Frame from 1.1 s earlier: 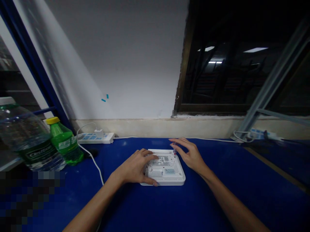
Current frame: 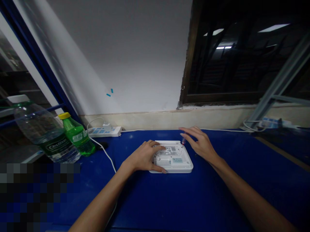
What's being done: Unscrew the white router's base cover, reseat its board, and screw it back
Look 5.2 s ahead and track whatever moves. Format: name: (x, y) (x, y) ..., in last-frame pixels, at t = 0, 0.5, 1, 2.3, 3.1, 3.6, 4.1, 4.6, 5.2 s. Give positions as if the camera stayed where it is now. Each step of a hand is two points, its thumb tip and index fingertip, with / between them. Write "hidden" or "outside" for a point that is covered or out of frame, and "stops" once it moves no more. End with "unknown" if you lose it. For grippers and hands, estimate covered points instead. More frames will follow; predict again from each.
small purple-handled screwdriver: (184, 141) (183, 140) (184, 139) (183, 140) (183, 138) (183, 139) (183, 138) (185, 137) (195, 138)
right hand: (183, 135)/(179, 129) (186, 134)/(179, 127) (184, 135)/(178, 127) (181, 138)/(178, 132) (182, 136)/(177, 127) (181, 136)/(177, 129) (182, 138)/(177, 128) (181, 142)/(179, 125) (192, 141)/(189, 127)

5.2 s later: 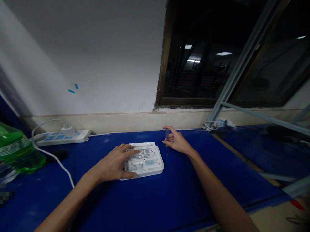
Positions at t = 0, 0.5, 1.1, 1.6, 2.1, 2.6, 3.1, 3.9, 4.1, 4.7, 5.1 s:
small purple-handled screwdriver: (167, 139) (167, 138) (169, 137) (169, 137) (164, 136) (157, 144) (160, 147) stops
left hand: (136, 177)/(140, 152) (136, 177)/(141, 152) (136, 177)/(141, 152) (136, 177)/(141, 152) (140, 172)/(139, 149) stops
right hand: (164, 142)/(163, 129) (164, 144)/(161, 131) (165, 141)/(164, 126) (165, 141)/(165, 126) (159, 141)/(161, 125) (156, 145)/(152, 133) (161, 141)/(154, 136) (161, 139)/(155, 132) (159, 143)/(157, 138) (162, 140)/(155, 132) (162, 140)/(155, 133)

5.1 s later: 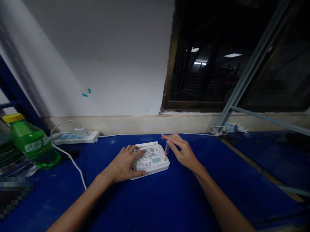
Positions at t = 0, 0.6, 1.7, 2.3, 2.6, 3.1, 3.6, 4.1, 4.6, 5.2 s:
right hand: (168, 143)/(162, 136) (169, 143)/(163, 136) (167, 145)/(161, 138) (164, 149)/(160, 145) (166, 147)/(161, 142) (166, 148)/(163, 144) (166, 147)/(162, 143) (166, 147)/(162, 143) (167, 145)/(160, 140) (166, 147)/(159, 139)

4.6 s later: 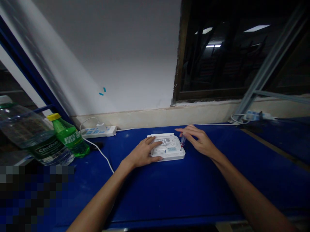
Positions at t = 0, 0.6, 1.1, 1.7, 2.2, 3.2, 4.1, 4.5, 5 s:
right hand: (183, 135)/(176, 130) (181, 136)/(174, 129) (181, 137)/(176, 133) (181, 137)/(174, 130) (182, 138)/(175, 126) (181, 140)/(176, 132) (181, 142)/(174, 129) (181, 140)/(174, 127) (181, 145)/(177, 130)

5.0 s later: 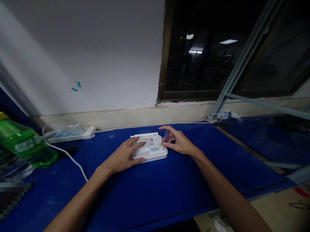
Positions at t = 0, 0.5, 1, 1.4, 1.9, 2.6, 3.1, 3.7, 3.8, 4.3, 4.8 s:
small purple-handled screwdriver: (166, 137) (172, 134) (174, 129) (168, 136) (163, 140) (159, 144) stops
left hand: (144, 160)/(146, 143) (144, 160)/(146, 143) (146, 155)/(147, 147) (149, 165)/(151, 151) (148, 166)/(152, 151) (146, 165)/(148, 145) stops
right hand: (163, 145)/(160, 129) (168, 139)/(166, 125) (169, 133)/(172, 119) (162, 144)/(164, 124) (161, 144)/(157, 127) (161, 140)/(154, 134) (161, 139)/(156, 130) (159, 140)/(157, 133) (161, 139)/(156, 131) (159, 142)/(154, 135) (163, 139)/(156, 132)

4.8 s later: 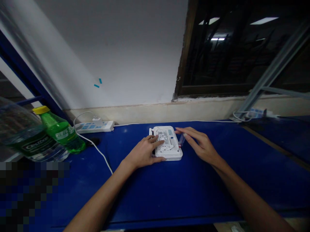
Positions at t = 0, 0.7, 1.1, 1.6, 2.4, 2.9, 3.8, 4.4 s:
right hand: (184, 137)/(176, 129) (179, 141)/(177, 134) (181, 141)/(177, 135) (183, 138)/(175, 131) (182, 139)/(175, 133) (184, 138)/(175, 129) (184, 138)/(175, 131) (179, 142)/(174, 133)

